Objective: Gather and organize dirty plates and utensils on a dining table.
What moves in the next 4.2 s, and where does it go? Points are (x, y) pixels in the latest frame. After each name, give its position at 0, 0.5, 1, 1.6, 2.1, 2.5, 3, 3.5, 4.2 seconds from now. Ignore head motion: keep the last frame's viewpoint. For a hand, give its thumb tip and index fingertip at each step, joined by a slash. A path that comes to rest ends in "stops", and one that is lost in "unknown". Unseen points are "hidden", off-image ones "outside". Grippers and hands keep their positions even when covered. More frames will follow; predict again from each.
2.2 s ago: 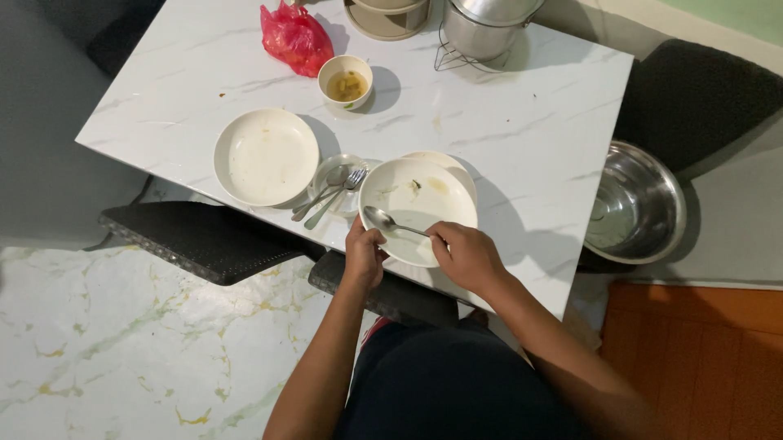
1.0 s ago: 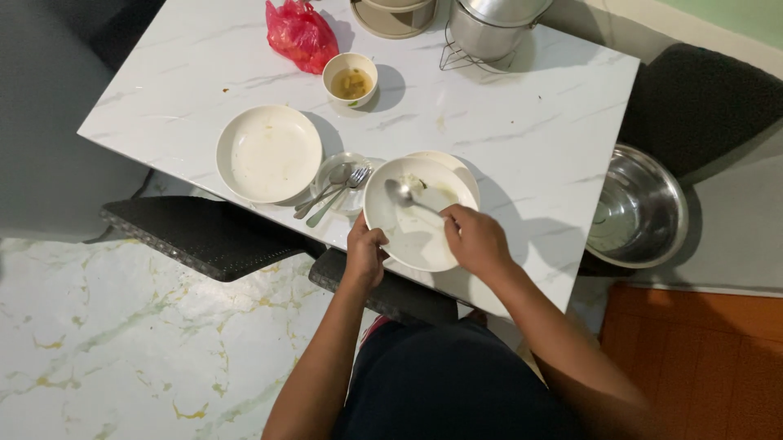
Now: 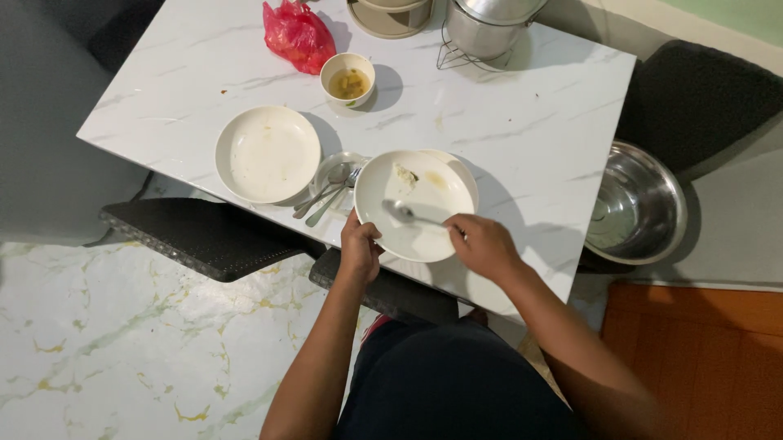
white deep plate: (414, 205) (415, 207) (414, 205) (414, 203) (412, 200) (412, 202) (419, 211) (423, 217) (426, 222)
metal spoon: (423, 220) (412, 230) (430, 220) (439, 214) (428, 231) (438, 234) (453, 212) (445, 210) (459, 199)
left hand: (377, 234)/(376, 198) (378, 234)/(377, 198) (374, 230)/(374, 197) (371, 227)/(374, 196) (366, 219)/(369, 194) (366, 219)/(371, 195) (371, 224)/(378, 197) (376, 229)/(384, 199) (382, 235)/(386, 200)
right hand: (452, 230)/(448, 228) (442, 236)/(439, 234) (463, 228)/(458, 226) (469, 226)/(465, 221) (458, 241)/(456, 239) (470, 238)/(465, 236) (485, 218)/(480, 215) (476, 222)/(471, 217) (480, 215)/(480, 210)

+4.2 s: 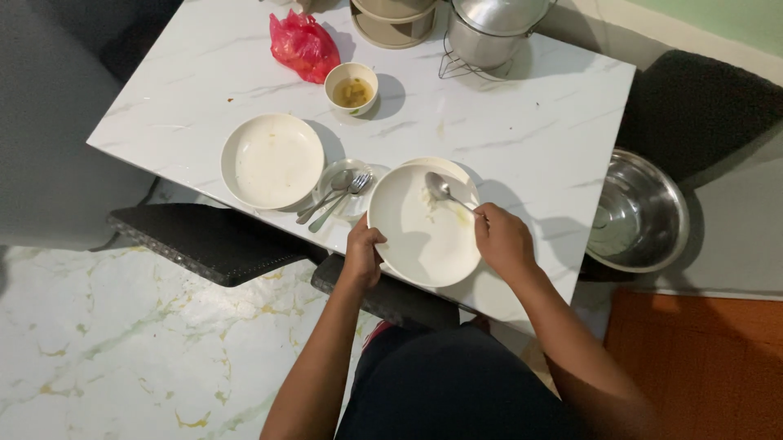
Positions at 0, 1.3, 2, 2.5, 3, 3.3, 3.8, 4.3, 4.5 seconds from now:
white deep plate: (425, 225) (418, 223) (418, 222) (412, 224) (413, 228) (407, 222) (409, 216) (407, 219) (401, 218)
metal spoon: (458, 202) (471, 200) (446, 213) (474, 202) (470, 193) (481, 208) (432, 226) (460, 204) (468, 197)
left hand: (381, 238)/(386, 204) (377, 235)/(381, 201) (380, 233)/(382, 196) (374, 234)/(378, 202) (376, 242)/(380, 197) (370, 238)/(372, 194) (371, 229)/(374, 196) (368, 232)/(372, 199) (364, 232)/(367, 200)
right hand: (478, 217)/(478, 213) (493, 215)/(493, 212) (468, 227)/(467, 225) (494, 217)/(494, 215) (487, 205)/(484, 206) (497, 218)/(495, 222) (459, 238)/(456, 233) (482, 219)/(480, 215) (491, 214)/(487, 210)

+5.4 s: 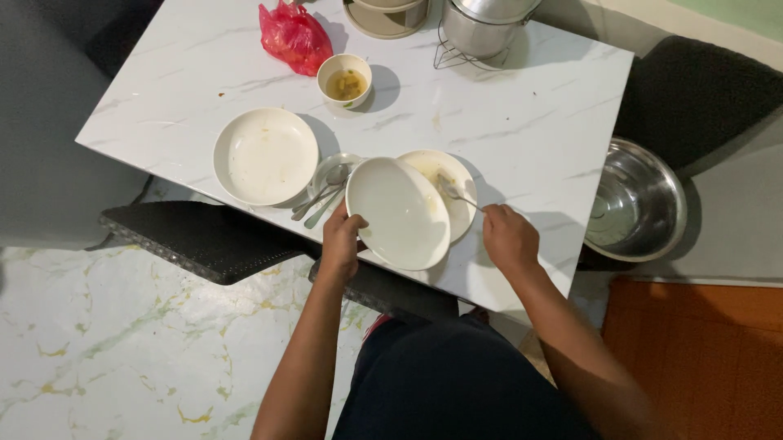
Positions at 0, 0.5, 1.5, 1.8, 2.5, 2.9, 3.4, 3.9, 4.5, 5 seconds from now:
white deep plate: (398, 213) (404, 209) (400, 217) (399, 216) (396, 225) (405, 242) (418, 246) (410, 242) (315, 203) (260, 185)
metal spoon: (466, 199) (445, 216) (467, 200) (445, 216) (453, 219) (450, 236) (491, 244) (475, 231) (394, 188) (331, 152)
left hand: (362, 223)/(364, 192) (376, 211)/(365, 177) (367, 219)/(365, 190) (364, 220)/(365, 191) (363, 232)/(361, 200) (371, 243)/(371, 215) (382, 258)/(386, 235) (369, 257)/(373, 228) (249, 200)/(271, 209) (203, 196)/(214, 191)
right hand: (487, 217)/(486, 212) (468, 229)/(468, 227) (488, 217)/(488, 213) (464, 228)/(464, 224) (472, 239)/(472, 232) (472, 250)/(470, 247) (481, 264)/(486, 275) (461, 251)/(461, 261) (373, 213)/(380, 218) (317, 187)/(334, 193)

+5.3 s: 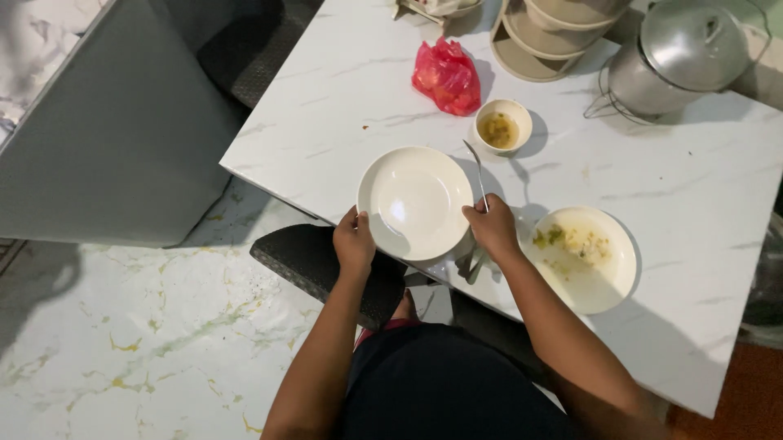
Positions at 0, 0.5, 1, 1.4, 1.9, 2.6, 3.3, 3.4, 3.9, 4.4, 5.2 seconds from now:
metal spoon: (480, 178) (466, 177) (462, 182) (465, 185) (473, 186) (473, 201) (523, 223) (537, 235) (532, 282) (515, 277) (508, 260)
left hand: (363, 213)/(359, 205) (368, 201)/(364, 192) (371, 204)/(364, 194) (373, 207)/(365, 197) (373, 207)/(364, 200) (384, 227)/(369, 221) (434, 239)/(404, 223) (456, 246)/(433, 230) (540, 292)/(534, 296) (520, 283)/(513, 279) (476, 236)/(474, 233)
right hand: (464, 210)/(480, 216) (457, 202)/(470, 205) (451, 204)/(467, 206) (451, 211)/(466, 209) (455, 209)/(472, 213) (466, 215)/(470, 235) (523, 253)/(510, 257) (530, 265)/(529, 265) (543, 302)/(534, 307) (526, 294)/(517, 299) (537, 273)/(535, 279)

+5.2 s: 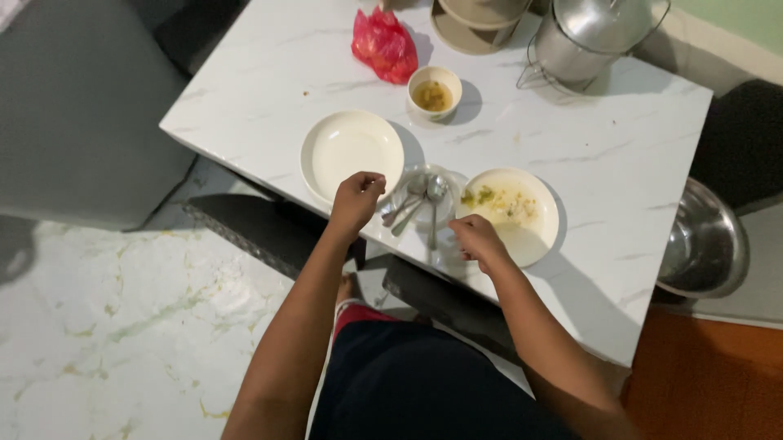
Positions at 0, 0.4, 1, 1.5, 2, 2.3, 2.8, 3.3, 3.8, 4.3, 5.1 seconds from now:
red plastic bag: (384, 45) (384, 45) (384, 45) (384, 45) (375, 57) (376, 56) (349, 76) (328, 88) (312, 98) (279, 113) (258, 146)
left hand: (382, 181)/(383, 181) (337, 162)/(340, 165) (290, 133)/(292, 138) (309, 109)/(311, 113) (319, 95)/(320, 101) (321, 86)/(322, 93) (314, 75)/(307, 77) (283, 84)/(284, 81) (261, 103)/(262, 102) (230, 121)/(232, 117) (196, 161)/(198, 158)
right hand: (450, 223)/(451, 231) (415, 170)/(421, 177) (348, 121)/(356, 125) (347, 73)/(363, 71) (344, 51)/(379, 37) (341, 62)/(349, 71) (312, 97)/(314, 99) (276, 119)/(287, 103) (269, 140)/(278, 126) (262, 154)/(269, 141) (271, 122)/(283, 110)

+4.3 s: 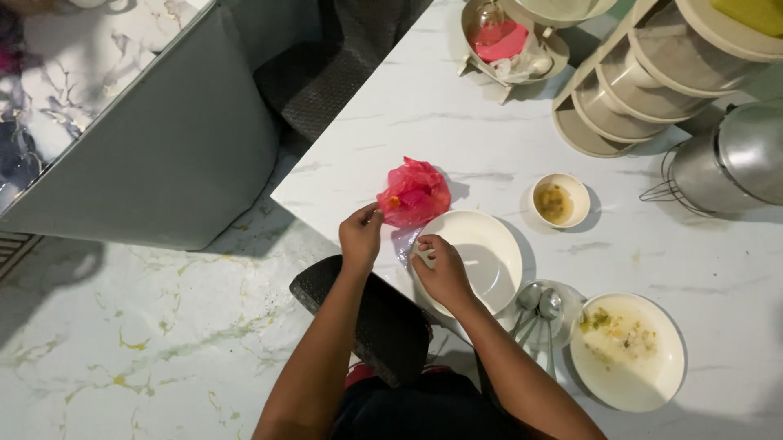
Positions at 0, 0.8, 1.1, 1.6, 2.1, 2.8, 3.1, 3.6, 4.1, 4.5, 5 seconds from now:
red plastic bag: (414, 194) (382, 222) (377, 221) (377, 225) (376, 226) (390, 226) (389, 230) (407, 224) (397, 217) (402, 216) (404, 207)
left hand: (380, 212)/(378, 204) (338, 247)/(336, 240) (339, 244)/(337, 239) (377, 256)/(352, 236) (377, 255)/(354, 232) (382, 254)/(371, 212) (399, 250)/(400, 208) (405, 216)/(404, 209) (379, 217)/(376, 188) (393, 228)/(378, 188) (400, 252)/(381, 225)
right hand: (413, 257)/(420, 241) (412, 210)/(422, 196) (403, 205)/(407, 203) (407, 202)/(412, 204) (408, 213)/(413, 209) (422, 208)/(426, 209) (419, 219)/(422, 220) (405, 246)/(429, 222) (426, 223)/(431, 222) (426, 218)/(432, 208) (449, 247)/(468, 238)

